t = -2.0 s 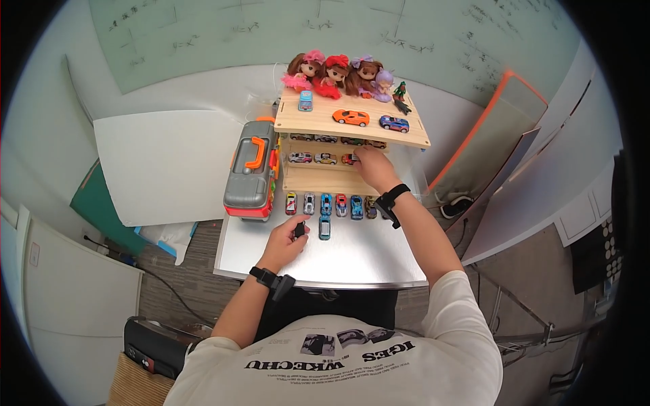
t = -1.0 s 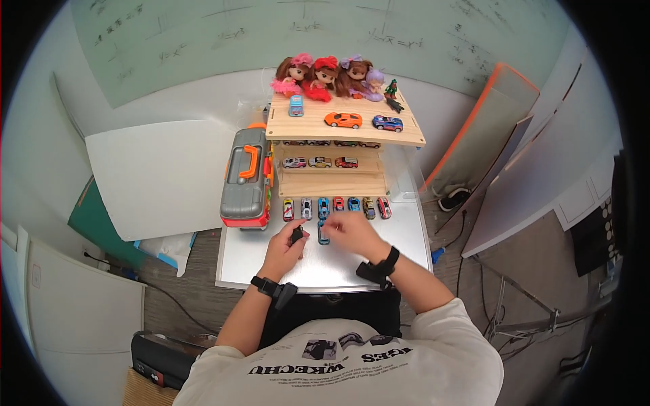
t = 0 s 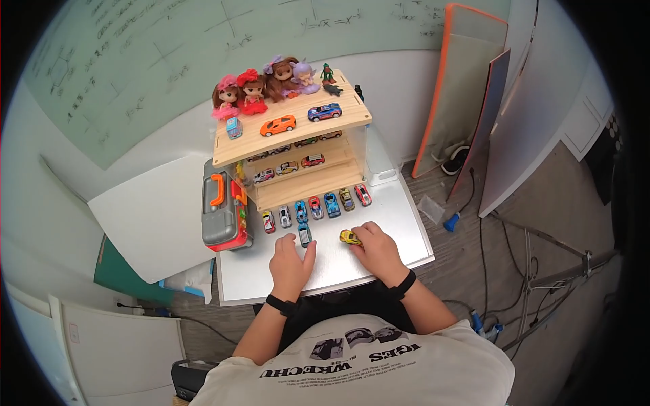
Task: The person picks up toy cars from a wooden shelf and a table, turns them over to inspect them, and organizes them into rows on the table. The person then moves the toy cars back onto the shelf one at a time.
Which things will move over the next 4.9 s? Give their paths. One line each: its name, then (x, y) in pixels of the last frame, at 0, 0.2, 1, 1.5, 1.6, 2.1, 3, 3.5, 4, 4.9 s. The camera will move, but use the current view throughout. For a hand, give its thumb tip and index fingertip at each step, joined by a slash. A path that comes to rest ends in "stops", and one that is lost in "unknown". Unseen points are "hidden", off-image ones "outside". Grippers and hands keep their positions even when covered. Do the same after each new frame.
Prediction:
yellow toy car: (350, 238) (357, 244) (355, 241) (351, 223) (342, 198) (329, 159) (336, 154) stops
teal toy car with silver roof: (305, 235) (305, 235) (304, 245) (300, 246) (299, 246) (301, 245) (298, 245) (301, 245) (303, 245) (308, 251)
left hand: (312, 245)/(295, 238) (314, 246)/(295, 242) (305, 254)/(295, 246) (297, 256)/(289, 249) (297, 256)/(289, 250) (297, 255)/(290, 249) (298, 254)/(291, 247) (299, 260)/(299, 239) (296, 261)/(299, 236) (300, 259)/(298, 247)
right hand: (352, 250)/(354, 232) (359, 253)/(362, 239) (357, 247)/(360, 237) (354, 226)/(356, 218) (348, 201)/(349, 195) (337, 157)/(337, 157) (311, 224)/(323, 228) (308, 252)/(309, 250) (308, 258)/(313, 250) (312, 253)/(314, 246)

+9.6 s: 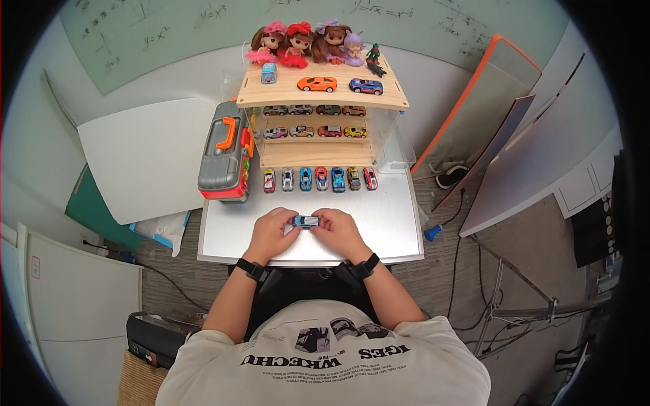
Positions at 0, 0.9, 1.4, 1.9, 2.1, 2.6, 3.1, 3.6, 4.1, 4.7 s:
teal toy car with silver roof: (306, 220) (302, 220) (369, 226) (342, 223) (384, 229) (344, 219) (393, 225) (385, 221) stops
right hand: (312, 229)/(314, 215) (307, 227)/(308, 216) (370, 233)/(373, 223) (347, 230)/(349, 219) (384, 236)/(388, 226) (350, 227)/(352, 217) (395, 233)/(399, 223) (388, 230)/(393, 219) stops

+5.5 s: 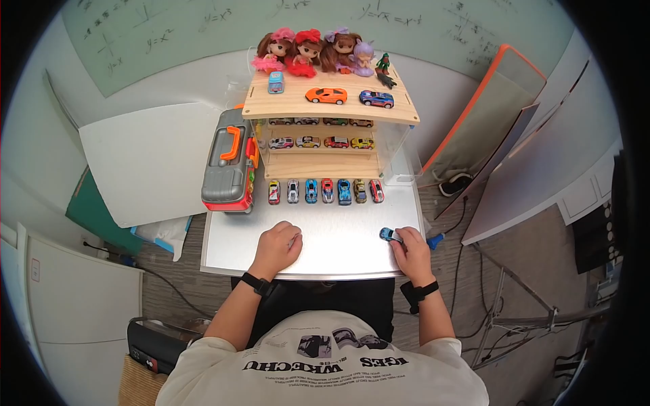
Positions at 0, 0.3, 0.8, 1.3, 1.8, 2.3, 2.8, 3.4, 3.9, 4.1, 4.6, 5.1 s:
teal toy car with silver roof: (390, 235) (390, 234) (393, 234) (392, 236) (366, 244) (370, 246) (348, 236) (396, 242) (340, 166) (341, 165) (335, 163) (294, 162)
right hand: (394, 243)/(398, 232) (394, 242)/(398, 232) (395, 241)/(400, 231) (395, 243)/(399, 234) (372, 250)/(375, 240) (374, 253)/(375, 242) (354, 244)/(356, 234) (399, 247)/(402, 237) (343, 170)/(345, 163) (343, 168)/(345, 162) (338, 167)/(338, 159) (295, 167)/(298, 158)

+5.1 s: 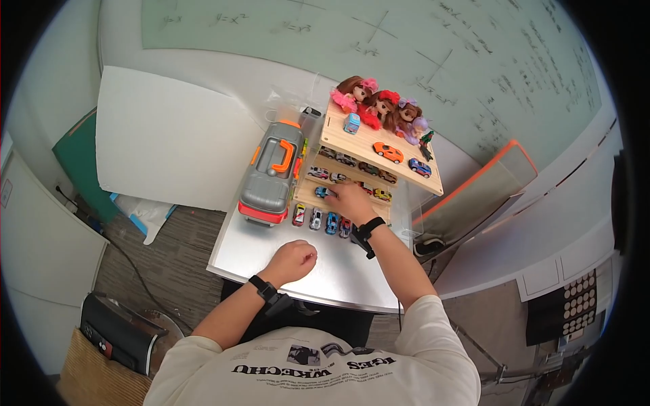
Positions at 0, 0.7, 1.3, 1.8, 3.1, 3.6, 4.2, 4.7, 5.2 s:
teal toy car with silver roof: (324, 193) (310, 193) stops
silver toy car: (316, 218) (316, 218) (314, 215) (339, 262) (334, 200) stops
white, yellow and red toy car: (299, 214) (299, 214) (299, 214) (299, 214) (311, 237) (311, 236) (304, 232) (309, 235) (343, 213)
left hand: (313, 258)/(313, 257) (313, 258)/(313, 256) (313, 258)/(313, 256) (309, 252)/(310, 250) (311, 244)/(310, 233) (308, 243)/(308, 230) (309, 244)/(308, 221) (311, 239)/(309, 237) (310, 234)/(311, 239)
right hand: (329, 198)/(331, 191) (316, 197)/(319, 191) (314, 220)/(323, 220) (341, 270)/(348, 271) (339, 205)/(344, 202) (337, 204)/(340, 201) (310, 243)/(314, 243) (316, 241)/(318, 236) (345, 223)/(350, 215)

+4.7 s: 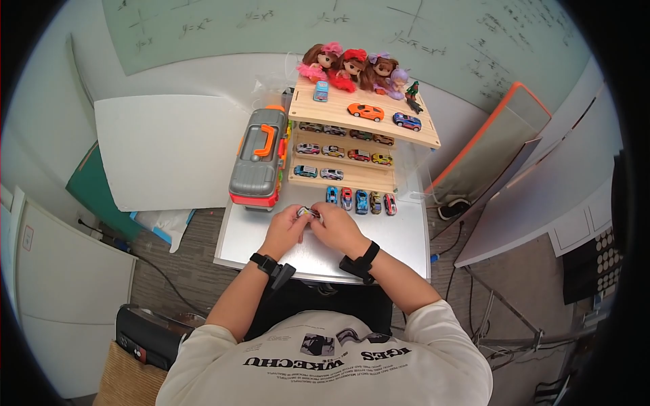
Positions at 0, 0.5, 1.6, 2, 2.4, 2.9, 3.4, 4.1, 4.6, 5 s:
white, yellow and red toy car: (307, 213) (338, 185) (355, 176) stops
red and blue toy car: (346, 199) hidden (345, 199) (347, 192) (379, 177) stops
red and white toy car: (390, 204) (390, 204) (390, 204) (390, 204) (390, 204) (390, 204) (388, 201) (389, 242) stops
slim bright blue toy car: (332, 196) (332, 196) (332, 196) (332, 196) (332, 196) (332, 196) (332, 196) (334, 194) (301, 191) (300, 187)
left hand: (308, 217)/(307, 215) (305, 211)/(309, 217) (308, 216)/(309, 217) (308, 217)/(309, 217) (307, 216)/(309, 217) (307, 217)/(308, 217) (307, 218)/(309, 216) (340, 201)/(325, 195) (306, 198)/(296, 198) (305, 195)/(294, 193)
right hand: (312, 218)/(315, 212) (341, 195)/(345, 186) (349, 195)/(355, 194) (348, 198)/(356, 199) (390, 180)/(390, 180) (385, 179)/(385, 181) (391, 205)/(395, 205) (384, 246)/(386, 244) stops

